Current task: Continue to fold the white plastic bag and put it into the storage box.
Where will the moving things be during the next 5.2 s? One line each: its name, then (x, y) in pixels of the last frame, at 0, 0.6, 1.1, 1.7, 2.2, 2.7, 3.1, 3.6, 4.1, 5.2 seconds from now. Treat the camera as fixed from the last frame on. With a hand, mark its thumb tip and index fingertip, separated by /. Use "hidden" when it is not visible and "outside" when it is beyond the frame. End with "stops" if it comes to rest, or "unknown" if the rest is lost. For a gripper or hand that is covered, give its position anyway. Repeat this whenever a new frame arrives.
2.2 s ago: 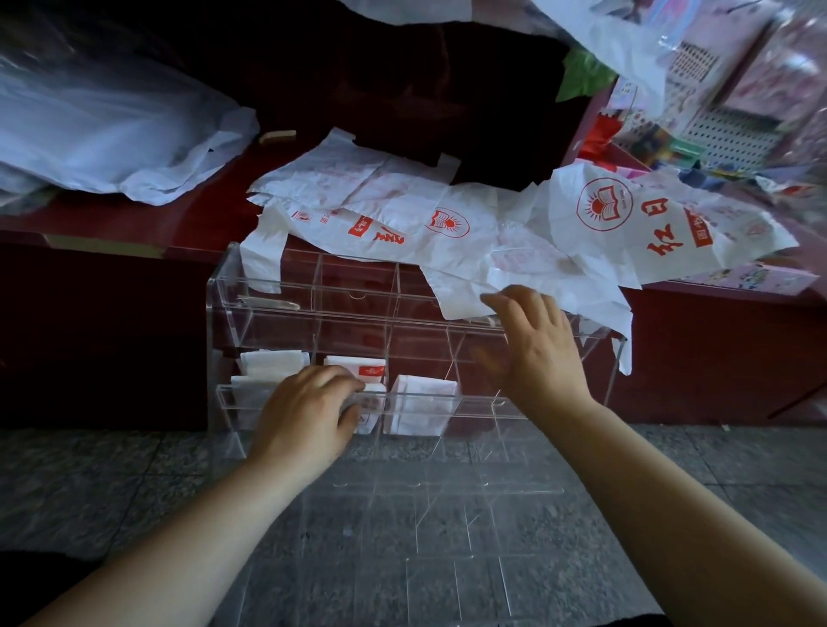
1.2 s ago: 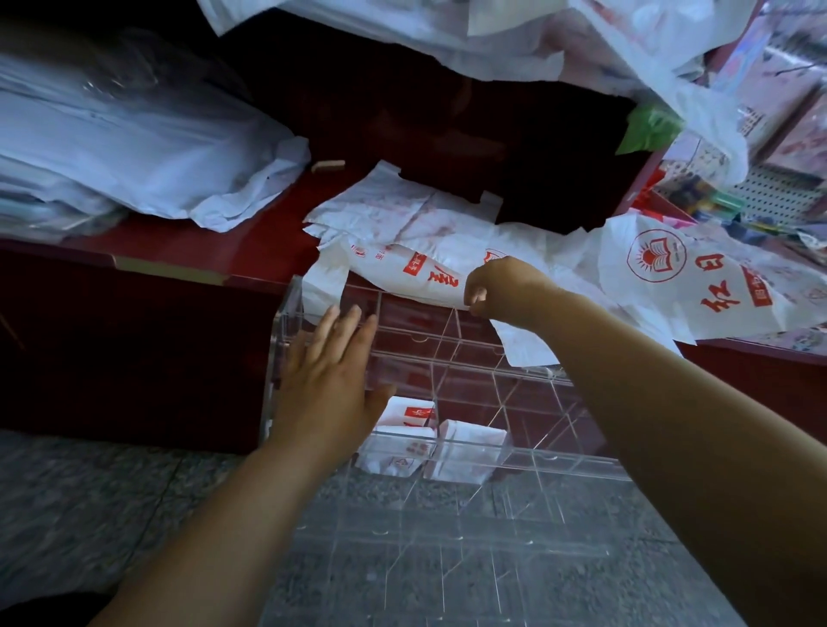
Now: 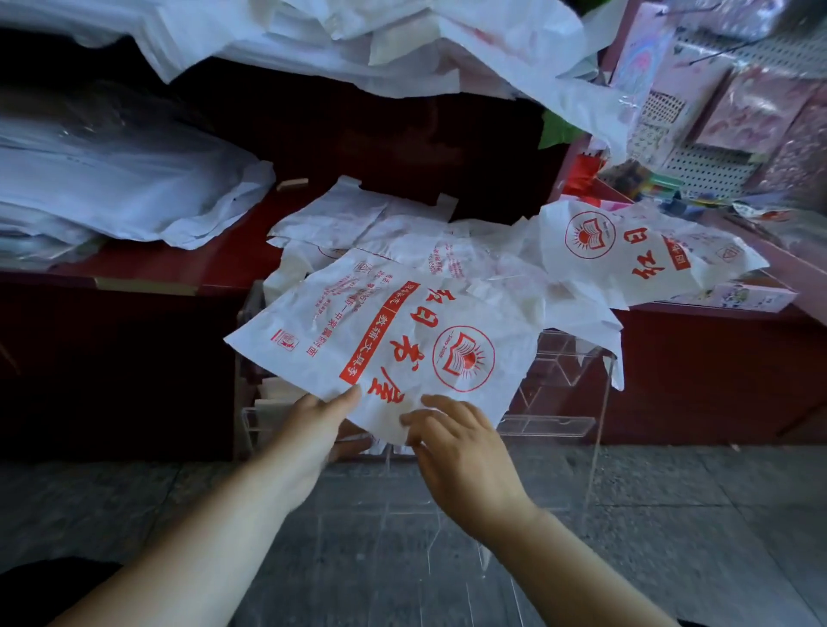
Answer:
white plastic bag with red print: (394, 336) (401, 357) (422, 393) (434, 423) (425, 380) (418, 401) (398, 410) (401, 419) (401, 428) (419, 465)
left hand: (367, 379)/(369, 373) (351, 383)/(356, 362) (296, 315)/(339, 344) (348, 399)/(350, 393) (330, 360)/(325, 362) (312, 355)/(313, 344) (294, 346)/(314, 324) (298, 350)/(314, 327) (337, 373)/(344, 369) (356, 380)/(364, 379)
right hand: (412, 444)/(409, 433) (489, 392)/(484, 403) (527, 412)/(532, 430) (541, 395)/(537, 399) (538, 402)/(551, 415) (523, 407)/(536, 419) (520, 401)/(520, 401) (525, 391)/(516, 381) (508, 386)/(514, 372) (438, 430)/(437, 435)

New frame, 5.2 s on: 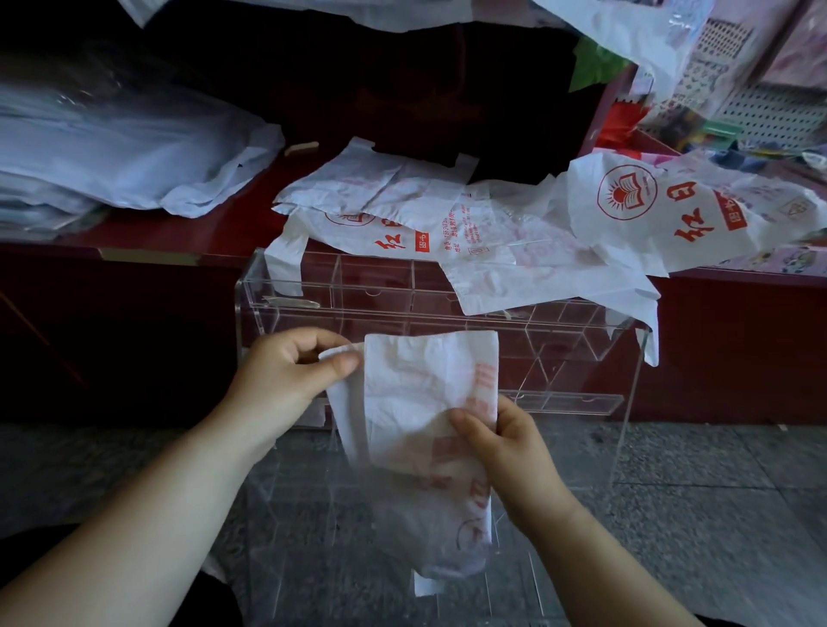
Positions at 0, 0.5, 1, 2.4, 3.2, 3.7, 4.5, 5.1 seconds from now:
white plastic bag with red print: (420, 446) (418, 464) (435, 467) (456, 467) (334, 420) (384, 389) (407, 373) (420, 374)
left hand: (356, 354)/(363, 353) (392, 368)/(397, 385) (446, 374)/(447, 355) (447, 390)/(445, 384) (266, 276)/(275, 276) (264, 287)/(277, 310) (304, 341)/(312, 337) (318, 350)/(324, 361)
right hand: (445, 408)/(443, 413) (454, 404)/(458, 409) (455, 393)/(474, 404) (450, 402)/(453, 410) (451, 504)/(451, 517) (528, 389)/(511, 403) (528, 390)/(532, 404) (539, 385)/(531, 390)

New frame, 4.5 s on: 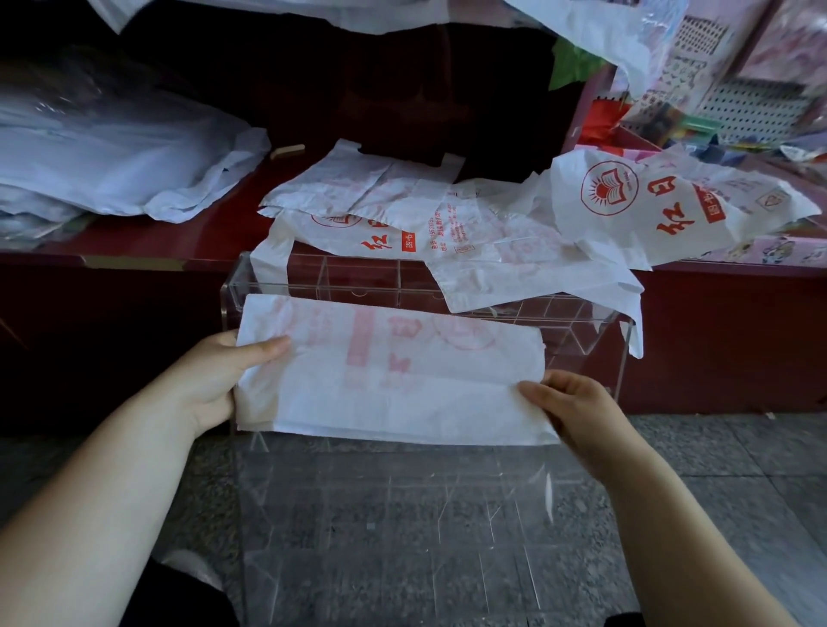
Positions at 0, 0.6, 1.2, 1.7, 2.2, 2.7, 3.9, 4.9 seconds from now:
white plastic bag with red print: (394, 371) (407, 373) (404, 375) (389, 394) (401, 480) (409, 474) (393, 363) (367, 358)
left hand: (291, 343)/(298, 338) (305, 351)/(311, 362) (263, 365)/(284, 352) (280, 356)/(278, 335) (385, 376)/(377, 381) (343, 314)/(337, 338) (417, 406)/(420, 399) (402, 430)/(404, 407)
right hand: (515, 385)/(518, 398) (525, 380)/(517, 385) (528, 390)/(518, 382) (513, 398)/(515, 390) (437, 423)/(443, 387) (394, 461)/(415, 489) (407, 434)/(392, 449) (406, 461)/(420, 479)

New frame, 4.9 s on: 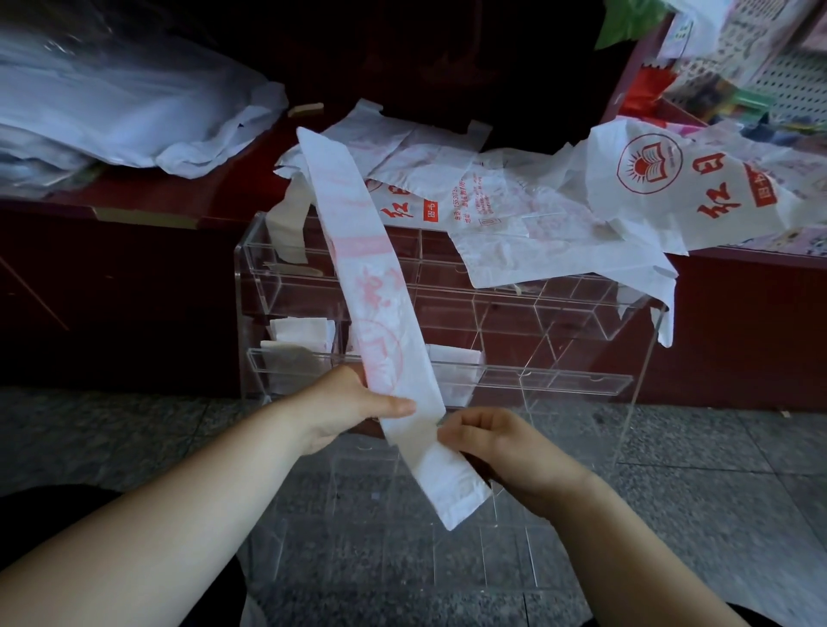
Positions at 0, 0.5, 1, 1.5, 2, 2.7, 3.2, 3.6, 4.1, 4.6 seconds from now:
white plastic bag with red print: (385, 330) (383, 317) (377, 319) (338, 312) (380, 320) (381, 320) (411, 366) (410, 369) (374, 357) (392, 356)
left hand: (416, 405)/(419, 382) (405, 450)/(407, 433) (403, 405)/(420, 386) (368, 358)/(375, 348) (392, 433)/(417, 420) (414, 435)/(426, 406) (418, 386)/(418, 374) (419, 386)/(424, 375) (393, 384)/(405, 363) (402, 364)/(414, 360)
right hand: (421, 437)/(435, 456) (425, 391)/(413, 408) (431, 379)/(406, 382) (404, 462)/(409, 466) (426, 384)/(411, 407) (421, 394)/(432, 345) (409, 417)/(404, 420) (406, 410)/(401, 427) (407, 426)/(393, 385) (406, 426)/(407, 398)

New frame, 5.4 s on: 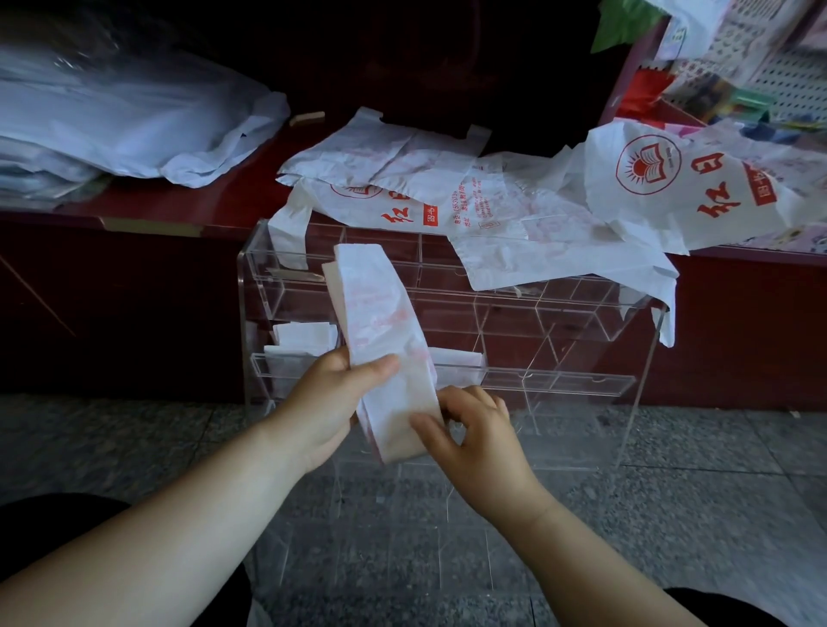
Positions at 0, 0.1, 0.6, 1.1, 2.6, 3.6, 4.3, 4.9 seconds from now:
white plastic bag with red print: (388, 352) (382, 351) (388, 394) (391, 375) (426, 412) (417, 409) (405, 397) (493, 319)
left hand: (398, 353)/(411, 343) (394, 352)/(407, 340) (396, 385)/(421, 377) (388, 343)/(413, 343) (428, 398)/(445, 376) (415, 362)/(411, 366) (372, 321)/(350, 373) (401, 414)/(408, 377)
right hand: (412, 420)/(423, 426) (424, 405)/(423, 386) (410, 410)/(393, 392) (397, 424)/(397, 392) (449, 380)/(443, 378) (442, 373)/(441, 397) (426, 378)/(416, 385) (531, 319)/(518, 314)

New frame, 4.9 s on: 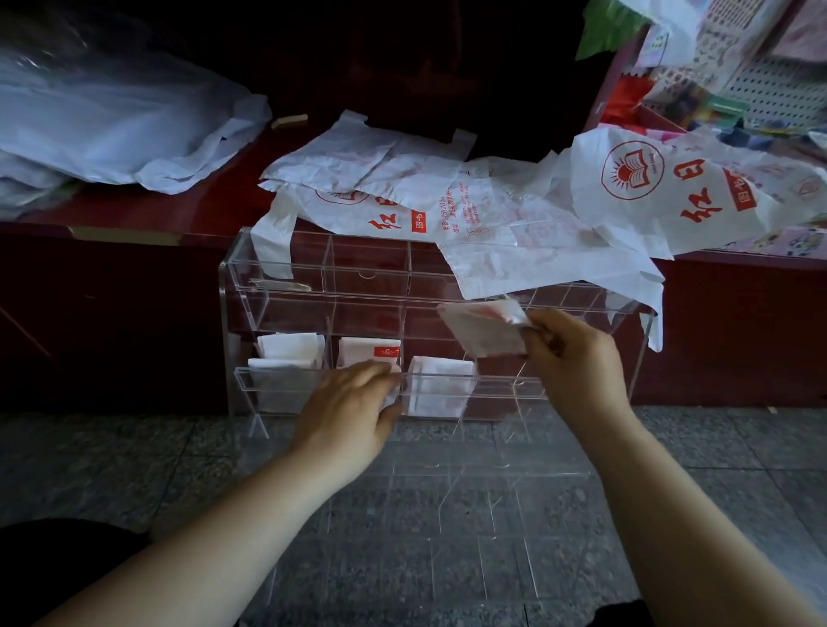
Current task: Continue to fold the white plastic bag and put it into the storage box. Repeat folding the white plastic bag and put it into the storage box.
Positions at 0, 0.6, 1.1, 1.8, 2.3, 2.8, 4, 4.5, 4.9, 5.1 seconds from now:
white plastic bag with red print: (486, 328) (430, 361) (436, 380) (436, 380) (436, 380) hidden hidden hidden hidden hidden
white plastic bag with faint red print: (536, 239) (536, 239) (536, 239) (538, 222) (506, 240) (480, 309) (450, 348) (453, 354) (443, 368) (428, 368)
left hand: (393, 426)/(399, 388) (396, 461)/(403, 416) (399, 387)/(409, 361) (368, 343)/(344, 261) (363, 306)/(344, 270) (391, 326)/(402, 332) (346, 313)/(353, 315) (354, 332)/(371, 348) (342, 323)/(349, 335) (328, 313)/(342, 327)
right hand: (523, 327)/(510, 322) (436, 344)/(426, 329) (456, 337)/(449, 321) (493, 288)/(487, 281) (452, 262)/(444, 262) (416, 392)/(415, 370) (580, 350)/(567, 351) (587, 346)/(566, 350) (584, 346)/(574, 344) (586, 352)/(576, 355)

